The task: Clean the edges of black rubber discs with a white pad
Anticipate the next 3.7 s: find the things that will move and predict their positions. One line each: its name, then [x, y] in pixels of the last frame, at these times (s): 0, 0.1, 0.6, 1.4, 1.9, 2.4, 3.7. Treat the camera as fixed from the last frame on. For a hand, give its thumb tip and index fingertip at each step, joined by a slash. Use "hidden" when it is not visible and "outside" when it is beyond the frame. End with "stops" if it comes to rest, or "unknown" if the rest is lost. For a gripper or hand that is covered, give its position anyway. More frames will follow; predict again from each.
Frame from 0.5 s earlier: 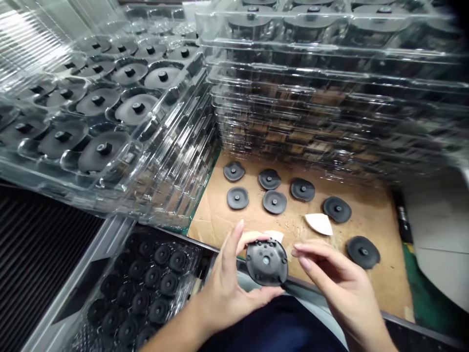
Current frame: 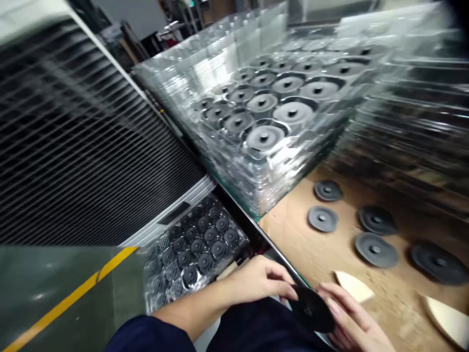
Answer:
black rubber disc: [311, 309] [265, 290] [170, 295] hidden hidden hidden hidden
left hand: [297, 296]/[295, 297] [257, 278]/[254, 281] [167, 284]/[165, 278] [277, 260]/[294, 270] [330, 244]/[335, 245] [333, 247]/[339, 248] [330, 256]/[322, 228]

